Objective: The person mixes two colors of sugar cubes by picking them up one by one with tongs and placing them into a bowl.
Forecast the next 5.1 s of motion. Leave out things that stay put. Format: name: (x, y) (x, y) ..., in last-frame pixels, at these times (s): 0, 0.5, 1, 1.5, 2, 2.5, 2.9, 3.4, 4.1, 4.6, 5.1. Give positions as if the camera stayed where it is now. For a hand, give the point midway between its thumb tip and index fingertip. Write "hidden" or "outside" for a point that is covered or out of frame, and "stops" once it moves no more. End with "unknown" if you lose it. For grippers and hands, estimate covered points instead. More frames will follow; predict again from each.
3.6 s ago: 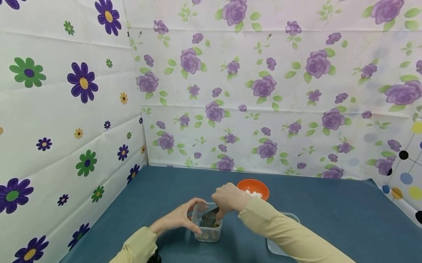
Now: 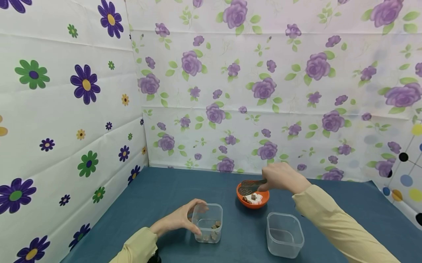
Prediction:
dark grey tongs: (253, 186) (238, 191) (224, 203) (212, 213) (209, 217) (210, 217) (211, 217) (218, 208) (237, 190) (251, 187) (262, 189)
right hand: (261, 186) (248, 192) (234, 204) (222, 211) (217, 217) (217, 216) (219, 214) (227, 207) (248, 192) (260, 187) (269, 188)

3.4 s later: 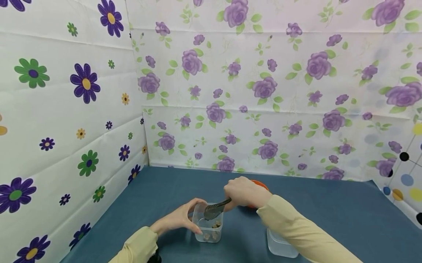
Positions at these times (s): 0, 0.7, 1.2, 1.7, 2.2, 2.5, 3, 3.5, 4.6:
dark grey tongs: (218, 207) (238, 190) (252, 187) (263, 188) (262, 189) (261, 188) (251, 187) (233, 193) (214, 212)
right hand: (228, 207) (248, 191) (261, 187) (269, 187) (269, 189) (268, 187) (258, 189) (240, 195) (223, 211)

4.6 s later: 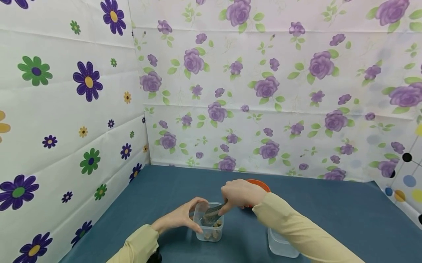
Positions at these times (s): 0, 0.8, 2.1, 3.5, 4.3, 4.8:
dark grey tongs: (215, 211) (213, 217) (223, 199) (264, 183) (262, 184) (251, 187)
brown sugar cube: hidden hidden (211, 206) (254, 190) (258, 198) (258, 198)
right hand: (225, 211) (218, 217) (233, 201) (271, 184) (270, 185) (259, 188)

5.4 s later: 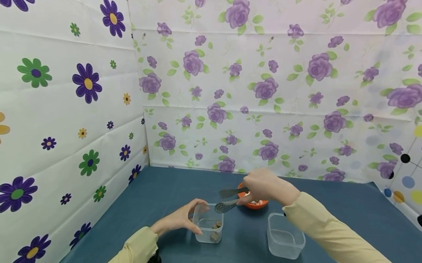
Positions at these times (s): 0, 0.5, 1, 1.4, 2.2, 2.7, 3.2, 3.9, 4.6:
dark grey tongs: (233, 199) (222, 208) (214, 213) (214, 218) (215, 220) (214, 213) (218, 206) (241, 189) (260, 185)
brown sugar cube: hidden hidden hidden hidden hidden hidden (208, 212) (229, 192) (250, 188)
right hand: (240, 199) (230, 207) (221, 212) (221, 212) (217, 215) (222, 210) (228, 206) (250, 192) (267, 188)

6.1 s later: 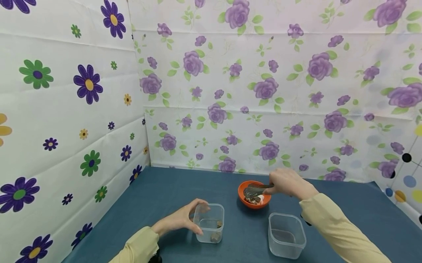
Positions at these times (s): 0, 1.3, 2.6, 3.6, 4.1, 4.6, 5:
dark grey tongs: (258, 189) (222, 207) (216, 219) (214, 212) (221, 200) (238, 186) (251, 180)
brown sugar cube: (219, 224) (219, 224) hidden (205, 219) (208, 207) (225, 191) (238, 184)
right hand: (266, 191) (230, 205) (218, 209) (222, 209) (230, 202) (248, 189) (259, 185)

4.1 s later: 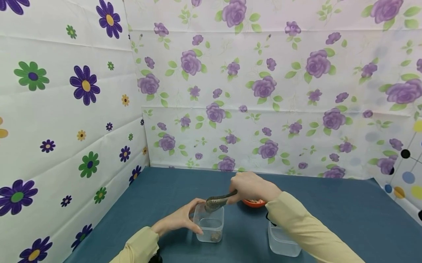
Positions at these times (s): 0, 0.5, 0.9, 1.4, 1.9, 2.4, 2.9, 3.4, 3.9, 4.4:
dark grey tongs: (220, 199) (237, 185) (250, 179) (262, 181) (263, 185) (258, 187) (236, 195) (219, 210) (215, 216) (215, 220)
brown sugar cube: (208, 207) (224, 191) (237, 183) (251, 186) (252, 189) hidden hidden hidden hidden hidden
right hand: (230, 202) (247, 188) (258, 184) (270, 183) (270, 187) (266, 188) (246, 198) (230, 207) (223, 212) (221, 216)

